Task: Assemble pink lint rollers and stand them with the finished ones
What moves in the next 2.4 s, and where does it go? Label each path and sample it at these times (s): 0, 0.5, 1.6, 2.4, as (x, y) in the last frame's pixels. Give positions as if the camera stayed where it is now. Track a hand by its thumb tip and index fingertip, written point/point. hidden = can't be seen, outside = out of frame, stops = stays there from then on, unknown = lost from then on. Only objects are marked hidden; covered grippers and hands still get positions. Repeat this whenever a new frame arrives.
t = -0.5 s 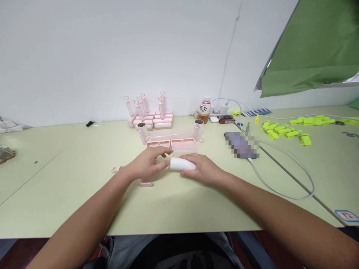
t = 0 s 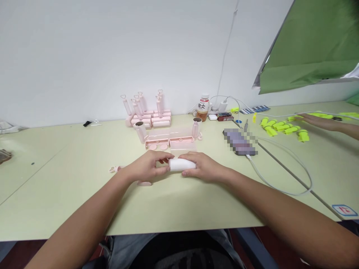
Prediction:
white lint roller paper roll: (183, 165) (184, 161) (184, 158) (184, 147)
left hand: (168, 168)/(175, 161) (169, 165)/(177, 157) (174, 155)/(168, 162) (173, 146)/(171, 154)
right hand: (181, 174)/(177, 164) (182, 170)/(176, 160) (188, 150)/(182, 157) (185, 159)/(185, 145)

